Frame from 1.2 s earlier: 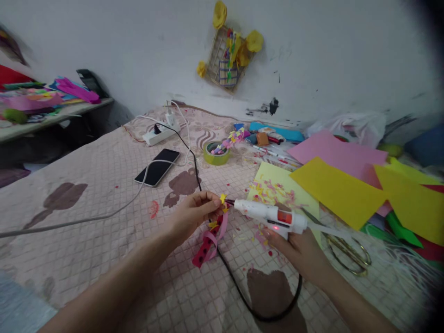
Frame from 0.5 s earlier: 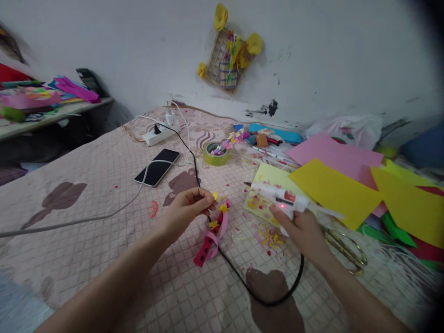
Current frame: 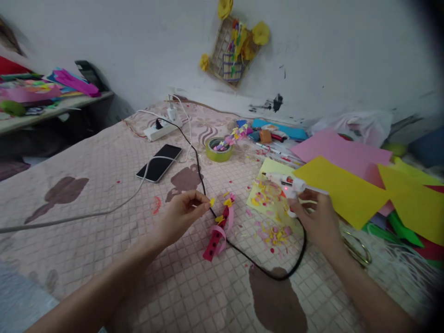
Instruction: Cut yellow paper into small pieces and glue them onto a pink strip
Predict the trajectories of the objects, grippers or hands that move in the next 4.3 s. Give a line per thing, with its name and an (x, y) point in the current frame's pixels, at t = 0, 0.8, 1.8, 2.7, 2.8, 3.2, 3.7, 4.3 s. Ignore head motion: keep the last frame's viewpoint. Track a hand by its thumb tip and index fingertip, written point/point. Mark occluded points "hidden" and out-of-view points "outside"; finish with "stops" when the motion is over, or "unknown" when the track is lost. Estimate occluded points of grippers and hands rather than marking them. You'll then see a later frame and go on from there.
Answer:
pink paper strip decorated with yellow pieces: (219, 228) (219, 228) (221, 230) (223, 232) (222, 230) (221, 223) (233, 183) (237, 187)
left hand: (211, 206)/(209, 207) (214, 218)/(217, 222) (217, 223)/(222, 227) (211, 239)/(208, 232) (217, 251)/(213, 238) (205, 239)/(204, 233) (226, 190)/(223, 187) (246, 213)/(232, 221)

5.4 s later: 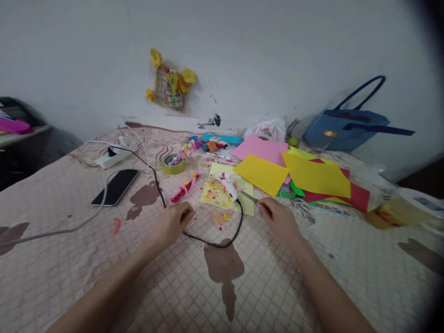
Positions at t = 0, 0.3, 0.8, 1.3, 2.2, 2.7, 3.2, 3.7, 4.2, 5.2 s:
yellow paper sheet: (262, 174) (262, 174) (262, 174) (262, 174) (262, 174) (262, 174) (262, 174) (262, 173) (265, 170) (242, 275)
left hand: (193, 212)/(192, 217) (195, 228)/(193, 223) (197, 214)/(200, 215) (214, 238)/(217, 238) (200, 237)/(204, 236) (201, 240)/(204, 237) (205, 223)/(208, 224) (208, 228)/(211, 232) (210, 234)/(211, 239) (200, 264)/(216, 254)
right hand: (261, 207)/(257, 207) (260, 208)/(258, 209) (257, 209)/(255, 212) (254, 212)/(252, 214) (224, 254)/(214, 256) (237, 227)/(230, 229) (280, 191)/(277, 191) (269, 191)/(269, 185) (278, 182)/(278, 185) (211, 316)/(204, 291)

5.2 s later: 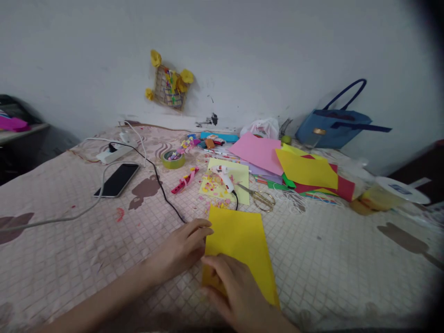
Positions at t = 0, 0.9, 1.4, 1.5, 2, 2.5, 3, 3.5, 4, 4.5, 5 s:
yellow paper sheet: (238, 250) (224, 246) (223, 246) (223, 246) (223, 244) (223, 237) stops
left hand: (200, 245)/(215, 235) (191, 250)/(200, 248) (190, 298)/(200, 272) (195, 310)/(207, 274) (191, 286)/(201, 278) (194, 266)/(195, 266) (196, 264)/(196, 267) (198, 262)/(192, 272) (197, 263)/(193, 271) (197, 261)/(191, 272) (196, 261)/(190, 272)
right hand: (210, 286)/(204, 265) (259, 264)/(248, 243) (268, 295)/(254, 266) (267, 294)/(253, 265) (265, 280)/(254, 272) (261, 264)/(260, 271) (259, 266)/(260, 270) (257, 262)/(260, 270) stops

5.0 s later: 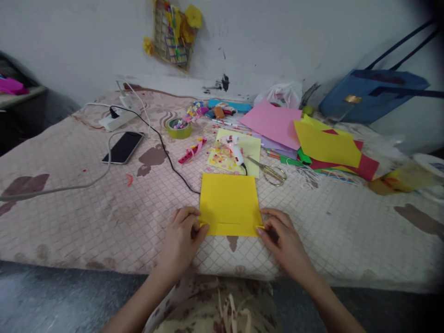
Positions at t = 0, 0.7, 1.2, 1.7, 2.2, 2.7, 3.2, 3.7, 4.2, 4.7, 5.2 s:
yellow paper sheet: (230, 205) (230, 205) (230, 204) (229, 203) (227, 204) (228, 205) (234, 204) (231, 203) (211, 190) stops
gold-handled scissors: (268, 170) (268, 170) (268, 170) (268, 170) (268, 170) (268, 170) (268, 170) (268, 170) (272, 171) (274, 171) (276, 204)
left hand: (204, 225)/(198, 233) (201, 227)/(206, 212) (219, 243)/(238, 238) (219, 244)/(236, 237) (198, 251)/(216, 239) (183, 252)/(206, 238) (176, 250)/(193, 233) (208, 218)/(210, 209) (192, 206)/(192, 200) (188, 205)/(188, 200) (202, 203)/(206, 195)
right hand: (261, 229)/(266, 234) (266, 229)/(262, 223) (269, 229)/(260, 222) (248, 250)/(235, 232) (245, 255)/(230, 237) (263, 260)/(253, 236) (273, 257)/(266, 233) (264, 254)/(258, 231) (279, 183)/(278, 179) (276, 174)/(281, 176) (279, 217)/(278, 207)

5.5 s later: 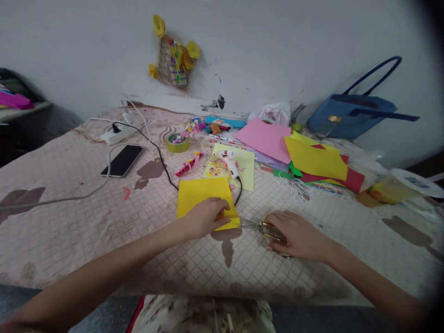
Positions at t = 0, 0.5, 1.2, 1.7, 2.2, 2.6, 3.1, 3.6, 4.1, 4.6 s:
gold-handled scissors: (265, 228) (264, 229) (260, 236) (258, 235) (258, 234) (257, 234) (258, 234) (255, 234) (254, 235) (260, 231)
left hand: (228, 219)/(229, 213) (229, 223)/(229, 218) (230, 221)/(225, 222) (226, 227)/(233, 225) (222, 225)/(236, 224) (221, 224)/(236, 223) (221, 224)/(235, 223) (221, 223)/(236, 223) (221, 224)/(236, 223) (227, 222)/(242, 221)
right hand: (270, 244)/(273, 233) (269, 244)/(271, 233) (264, 250)/(267, 236) (262, 247)/(267, 237) (262, 248)/(267, 237) (261, 248)/(267, 237) (263, 245)/(268, 236) (259, 247)/(264, 236) (259, 246)/(264, 236) (266, 242)/(271, 234)

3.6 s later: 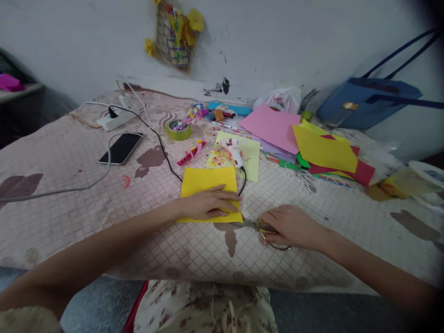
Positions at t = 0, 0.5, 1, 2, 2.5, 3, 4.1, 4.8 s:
yellow paper sheet: (210, 193) (210, 194) (213, 194) (213, 194) (222, 194) stops
gold-handled scissors: (260, 226) (259, 226) (265, 223) (265, 223) (272, 223) (273, 223) (267, 223) (263, 223)
left hand: (224, 214)/(240, 215) (225, 215)/(240, 214) (231, 213)/(247, 213) (226, 219)/(246, 213) (233, 222)/(250, 216) stops
right hand: (263, 238)/(268, 228) (263, 237)/(268, 228) (270, 233)/(275, 226) (267, 232)/(274, 224) (274, 232)/(279, 224) (276, 233)/(283, 226) (270, 234)/(277, 225) (266, 234)/(272, 225)

